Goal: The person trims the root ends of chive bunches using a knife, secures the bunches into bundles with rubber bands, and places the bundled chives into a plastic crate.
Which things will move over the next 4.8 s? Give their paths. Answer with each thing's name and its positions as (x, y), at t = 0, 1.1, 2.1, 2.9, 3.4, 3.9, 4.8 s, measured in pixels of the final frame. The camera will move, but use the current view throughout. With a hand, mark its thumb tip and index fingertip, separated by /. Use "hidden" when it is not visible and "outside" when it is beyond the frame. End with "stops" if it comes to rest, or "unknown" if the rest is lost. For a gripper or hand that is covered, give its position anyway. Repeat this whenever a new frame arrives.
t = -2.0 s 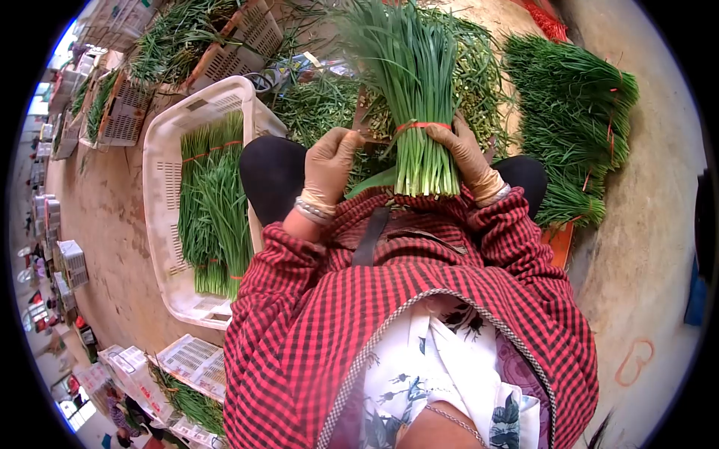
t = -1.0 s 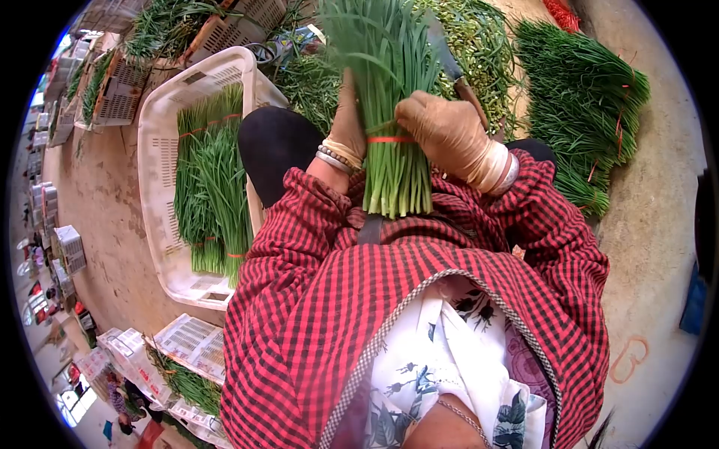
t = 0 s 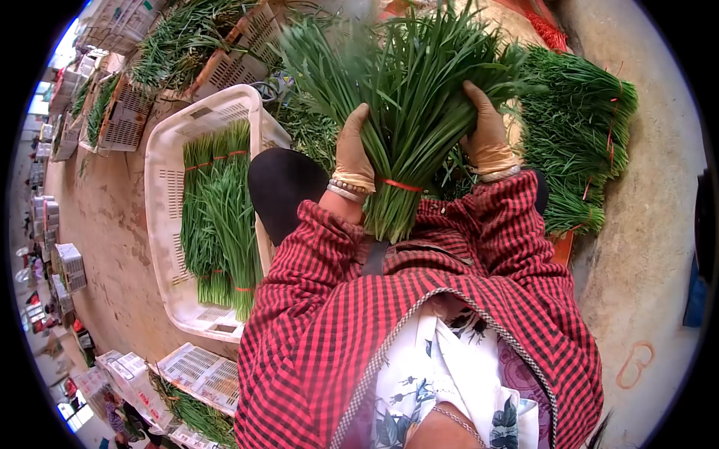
chive bundle with red band: (407, 129) (376, 107) (298, 182) (295, 189) stops
left hand: (362, 108)/(375, 105) (385, 121)/(389, 109) (250, 222)/(231, 200) (267, 225)/(235, 205) (265, 225)/(239, 209) stops
right hand: (462, 91)/(462, 85) (389, 171)/(396, 123) (370, 92)/(358, 88) (361, 208)/(355, 189) (379, 224)/(375, 215) (410, 162)/(406, 154) (426, 152)/(426, 153)

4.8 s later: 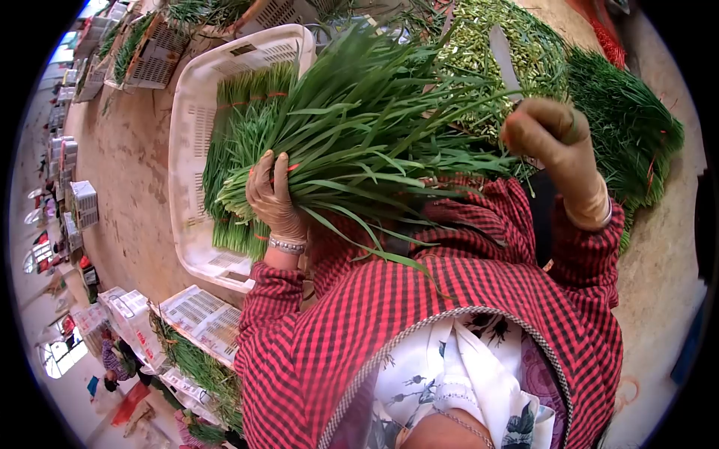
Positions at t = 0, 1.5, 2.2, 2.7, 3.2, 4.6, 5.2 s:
chive bundle with red band: (348, 140) (342, 155) (342, 158) (341, 165) (341, 164) (336, 137) (346, 122)
left hand: (297, 174)/(280, 153) (296, 176)/(294, 157) (296, 183)/(303, 165) (298, 186)/(302, 167) (299, 182)/(305, 164) (288, 137)/(329, 141) (358, 213)/(287, 133)
right hand: (510, 129)/(508, 130) (424, 87)/(419, 66) (388, 59)/(391, 52) (476, 60)/(463, 46) (358, 73)/(348, 65) (369, 132)/(355, 134) (354, 134)/(352, 108)

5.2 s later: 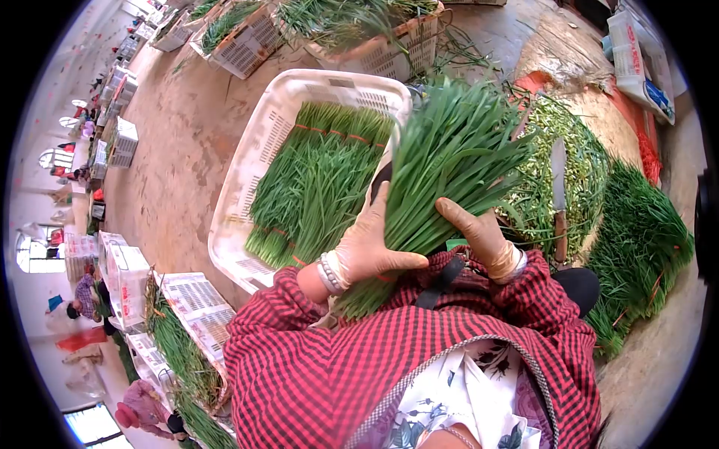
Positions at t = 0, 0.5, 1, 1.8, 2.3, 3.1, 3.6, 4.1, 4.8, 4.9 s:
chive bundle with red band: (433, 191) (303, 166) (290, 204) (293, 196) stops
left hand: (419, 264)/(381, 180) (303, 180)/(298, 148) (296, 234)/(277, 219) (302, 198)/(290, 190) (291, 192)/(288, 185) (313, 182)/(312, 184) (347, 139)/(351, 135) (497, 165)/(485, 150) (479, 159)/(480, 166) (485, 162)/(480, 168)
right hand: (443, 204)/(442, 182) (439, 214)/(431, 196) (476, 239)/(478, 225) (463, 238)/(465, 225) (467, 240)/(469, 227) (459, 242)/(464, 229) (474, 231)/(477, 218) (576, 311)/(576, 311) (648, 261)/(648, 264) (648, 277)/(643, 288)

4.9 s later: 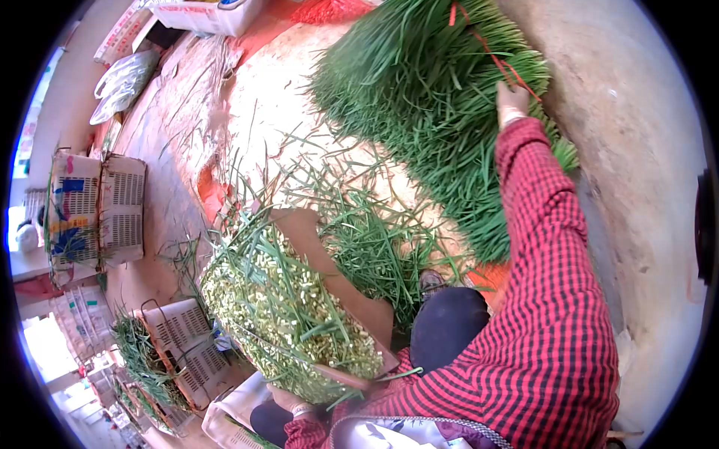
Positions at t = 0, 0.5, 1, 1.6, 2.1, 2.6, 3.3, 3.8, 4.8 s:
chive bundle with loose-ended red tie: (481, 110) (480, 123) (440, 170) (200, 426) (277, 315) (282, 327) (283, 322) (276, 332) (278, 314)
knife with wooden handle: (306, 363) (306, 363) (306, 363) (306, 363) (318, 361) (310, 395) (305, 377) (295, 358) (299, 424)
left hand: (270, 377)/(277, 370) (269, 376)/(279, 360) (246, 403)/(236, 385) outside (313, 381)/(263, 363) (314, 377)/(276, 365) (314, 373)/(283, 363) (301, 405)/(270, 397) (252, 429)/(253, 415)
right hand: (495, 80)/(507, 87) (505, 102)/(513, 108) (482, 358)/(472, 309) (340, 389)/(346, 366) (346, 374)/(346, 357) (346, 404)/(347, 393) (337, 391)/(345, 377) (323, 375)/(331, 358) (329, 429)/(324, 417)

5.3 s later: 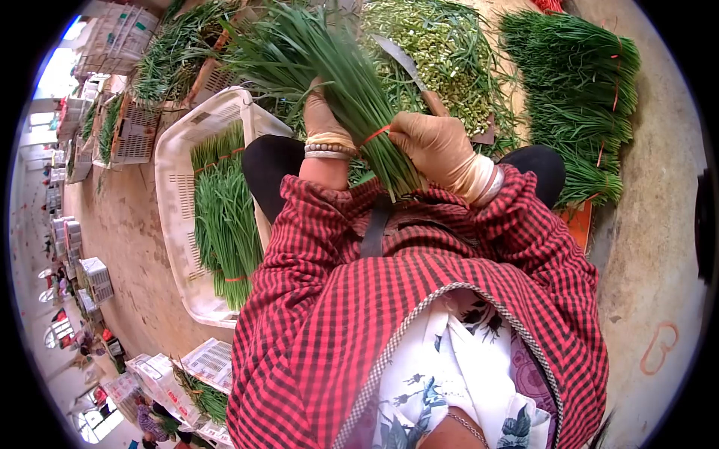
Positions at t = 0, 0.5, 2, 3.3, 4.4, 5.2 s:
chive bundle with loose-ended red tie: (343, 95) (291, 105) (362, 72) (350, 82) (379, 71) (376, 91)
left hand: (320, 71)/(339, 63) (254, 94)/(269, 72) (353, 79)/(348, 68) (317, 66)/(355, 56) (359, 62)/(383, 66) (338, 71)/(359, 67)
right hand: (391, 137)/(399, 131) (446, 157)/(448, 155) (362, 57)/(374, 29) (397, 123)/(410, 97) (393, 99)/(389, 80) (531, 72)/(519, 68)

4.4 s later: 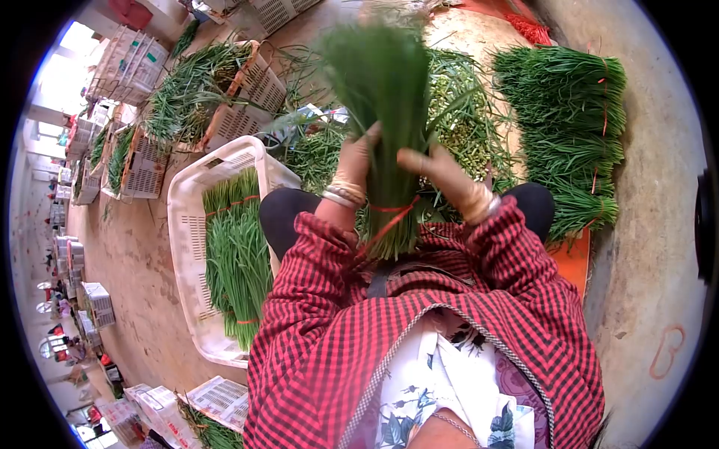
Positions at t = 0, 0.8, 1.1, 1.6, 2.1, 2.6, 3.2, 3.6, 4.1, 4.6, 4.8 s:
chive bundle with loose-ended red tie: (388, 129) (385, 148) (374, 140) (405, 150) (391, 147) (393, 150) (390, 151) (392, 152) (391, 151) (380, 148) (376, 147)
left hand: (369, 121)/(390, 123) (349, 129)/(369, 124) (341, 124)/(357, 120) (366, 134)/(375, 132) (362, 132)/(375, 130) (368, 134)/(383, 131) (366, 134)/(379, 132) (366, 136)/(380, 133) (363, 136)/(378, 132) (353, 137)/(368, 131) (345, 139)/(362, 130)
right hand: (402, 158)/(396, 138) (524, 118)/(513, 115) (416, 164)/(428, 137) (450, 105)/(455, 110) (409, 160)/(411, 154) (400, 136)/(408, 126) (400, 130)/(399, 116) (398, 147)/(401, 140) (395, 131)/(397, 129) (391, 153)/(394, 145) (389, 171)/(394, 166)

